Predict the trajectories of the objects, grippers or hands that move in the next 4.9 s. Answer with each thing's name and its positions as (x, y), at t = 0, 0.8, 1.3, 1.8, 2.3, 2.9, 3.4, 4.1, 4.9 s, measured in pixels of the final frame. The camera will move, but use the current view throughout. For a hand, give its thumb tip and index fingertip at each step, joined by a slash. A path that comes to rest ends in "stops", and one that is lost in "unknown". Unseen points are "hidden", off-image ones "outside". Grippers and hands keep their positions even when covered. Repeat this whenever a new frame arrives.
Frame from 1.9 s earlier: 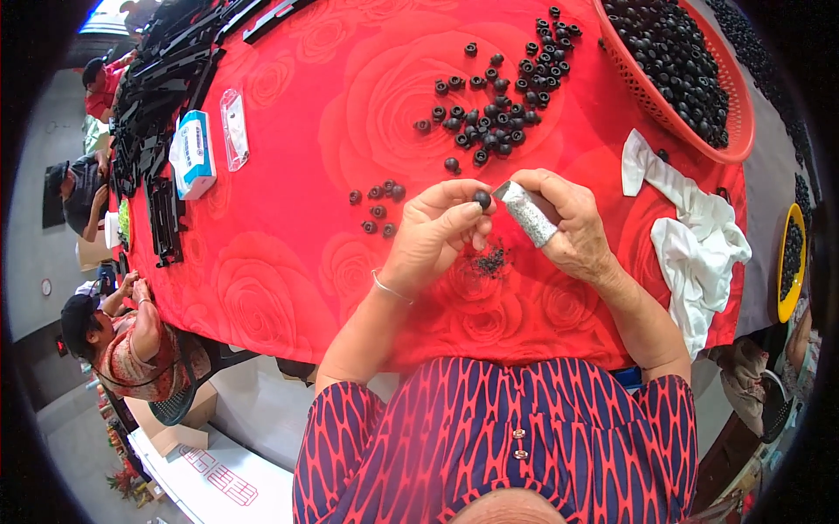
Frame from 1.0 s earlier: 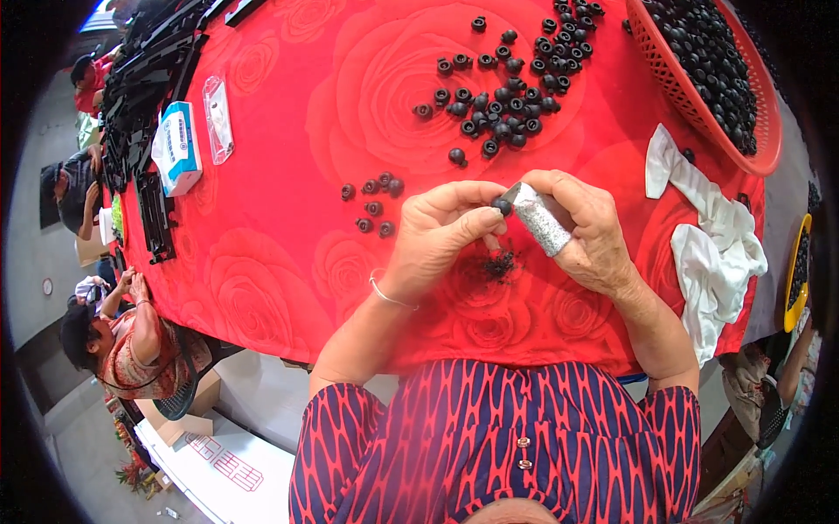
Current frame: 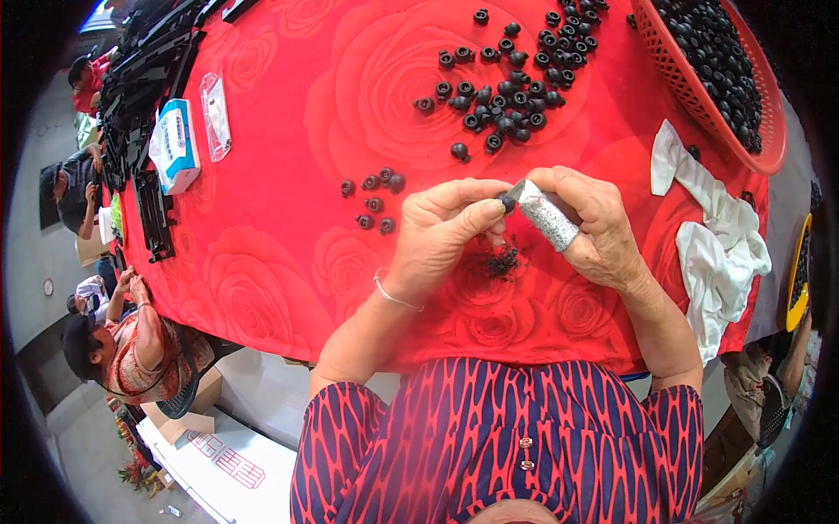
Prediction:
small blade with tape-wrapped handle: (522, 190) (521, 195) (525, 200) (540, 230) (537, 255) (526, 170) (521, 166) (515, 158) (507, 153)
small black plastic ball cap: (506, 203) (507, 208) (513, 214) (515, 215) (514, 207) (395, 177) (387, 188) stops
left hand: (493, 206)/(506, 186) (491, 209)/(504, 193) (497, 212)/(510, 196) (496, 211)/(511, 197) (496, 207)/(514, 193) (385, 174)/(372, 154) (499, 264)/(526, 224) (492, 240)/(505, 234) (476, 239)/(483, 222)
right hand: (540, 215)/(528, 184) (537, 217)/(528, 186) (539, 222)/(530, 193) (520, 235)/(520, 194) (526, 241)/(528, 210) (538, 181)/(539, 152) (533, 177)/(536, 155) (527, 169)/(533, 157) (526, 165)/(526, 149)

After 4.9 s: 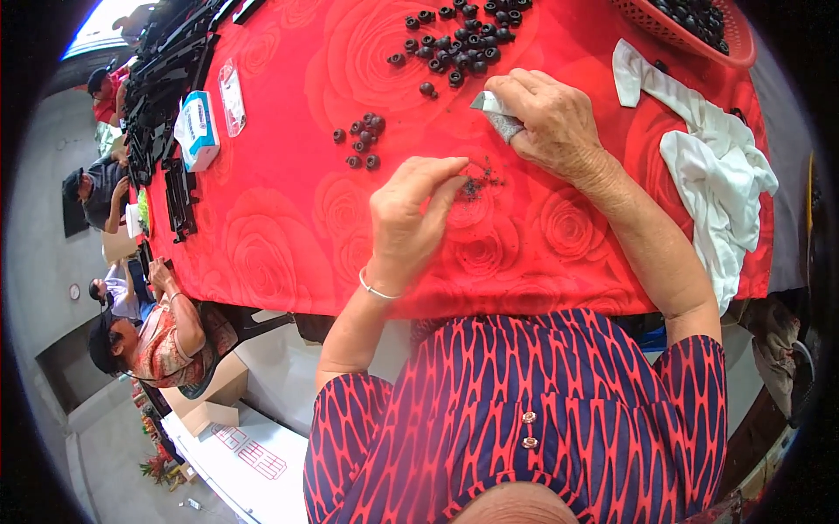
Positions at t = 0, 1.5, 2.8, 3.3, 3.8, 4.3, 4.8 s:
small blade with tape-wrapped handle: (484, 102) (491, 103) (495, 109) (487, 111) (494, 112) (493, 110) (505, 107)
small black plastic ball cap: (427, 89) (427, 89) (427, 89) (427, 89) (427, 89) (435, 111) (462, 148)
left hand: (457, 181)/(460, 161) (414, 253)/(424, 238) (394, 341)/(400, 312) (510, 264)/(455, 166) (426, 108)/(407, 92) (429, 117)/(435, 101) (454, 162)/(465, 143)

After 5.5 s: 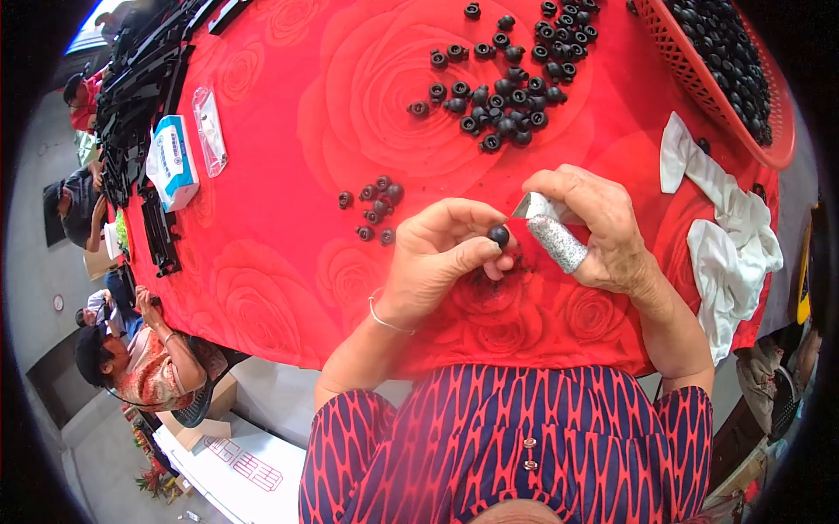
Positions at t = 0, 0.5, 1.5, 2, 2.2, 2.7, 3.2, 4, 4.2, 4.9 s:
small blade with tape-wrapped handle: (530, 206) (526, 210) (511, 259) (518, 212) (519, 208) (517, 210) (519, 217) (527, 239) (523, 252) (531, 277)
small black plastic ball cap: (498, 237) (497, 237) (487, 236) (491, 230) (491, 231) (491, 231) (497, 238) (504, 258) (494, 247) (502, 244)
left hand: (490, 244)/(494, 217) (488, 246)/(492, 218) (482, 235)/(492, 214) (483, 231)/(497, 211) (482, 233)/(498, 214) (480, 230)/(499, 214) (487, 235)/(504, 220) (490, 248)/(511, 234) (480, 237)/(504, 226) (491, 235)/(512, 219)
right hand: (538, 228)/(535, 189) (534, 235)/(532, 194) (517, 266)/(494, 223) (529, 238)/(519, 197) (532, 231)/(520, 192) (532, 235)/(520, 196) (533, 240)/(519, 203) (536, 260)/(515, 223) (533, 268)/(512, 233) (526, 259)/(511, 226)

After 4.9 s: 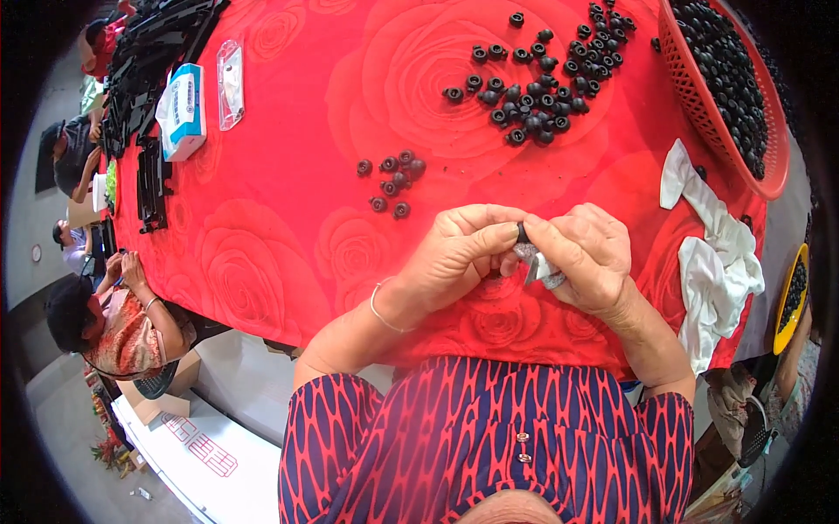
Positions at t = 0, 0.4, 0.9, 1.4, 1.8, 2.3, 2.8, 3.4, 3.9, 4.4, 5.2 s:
small blade with tape-wrapped handle: (540, 269) (559, 209) (538, 215) (537, 216) (534, 237) (538, 261) (556, 264) (536, 209) (534, 213) (536, 216) (536, 222)
right hand: (534, 254)/(530, 217) (546, 230)/(548, 188) (539, 235)/(538, 200) (540, 236)/(539, 202) (538, 251)/(536, 223) (532, 248)/(534, 215) (533, 250)/(550, 224) (542, 228)/(539, 194) (541, 233)/(540, 199) (545, 236)/(540, 206) (544, 241)/(540, 208)

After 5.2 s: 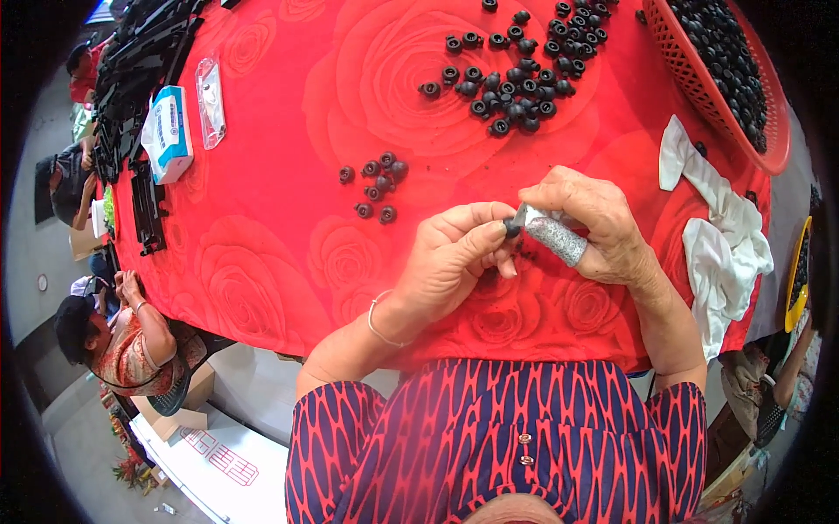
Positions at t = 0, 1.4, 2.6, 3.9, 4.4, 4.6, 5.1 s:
small blade with tape-wrapped handle: (527, 215) (547, 234) (545, 266) (530, 208) (531, 212) (531, 209) (536, 239)
left hand: (492, 225)/(510, 214) (496, 219)/(516, 234) (499, 221)/(519, 219) (497, 222)/(520, 214) (497, 221)/(519, 218) (498, 221)/(519, 215) (495, 216)/(516, 211)
right hand: (537, 234)/(530, 200) (517, 247)/(517, 210) (518, 253)/(525, 215) (543, 224)/(535, 196) (542, 230)/(535, 199) (539, 226)/(534, 196) (547, 252)/(536, 224)

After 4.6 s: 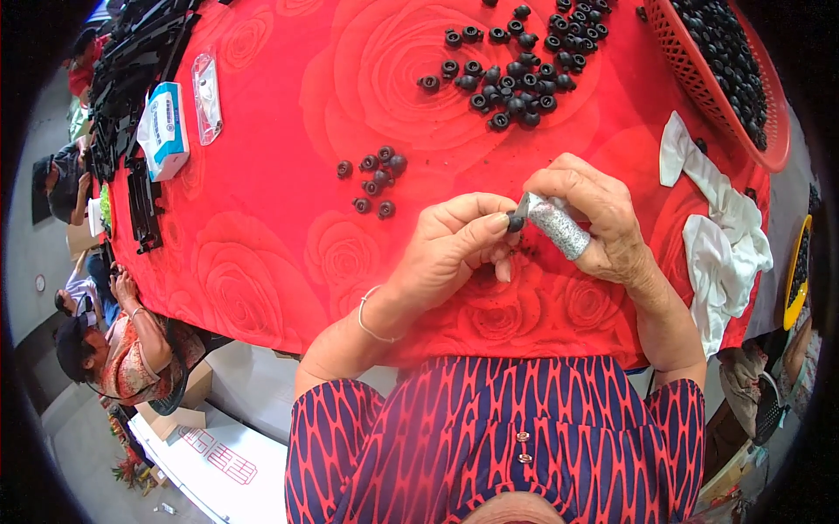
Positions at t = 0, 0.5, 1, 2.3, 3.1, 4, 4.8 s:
small blade with tape-wrapped handle: (530, 203) (534, 234) (522, 246) (563, 210) (557, 188) (572, 194) (548, 223)
small black plastic ball cap: (515, 221) (510, 215) hidden (507, 249) hidden (360, 146) (360, 146)
small black plastic ball cap: (480, 102) (480, 102) (480, 102) (480, 102) (480, 102) (506, 154) (529, 219)
left hand: (496, 215)/(517, 210) (493, 210)/(514, 205) (488, 207)/(513, 202) (484, 251)/(503, 225) (369, 141)/(357, 132) (483, 141)/(511, 141) (513, 211)/(529, 208)
right hand: (538, 220)/(533, 190) (546, 246)/(535, 218) (514, 244)/(506, 198) (534, 216)/(540, 187) (530, 188)/(537, 169) (532, 198)/(546, 164) (522, 234)/(528, 204)

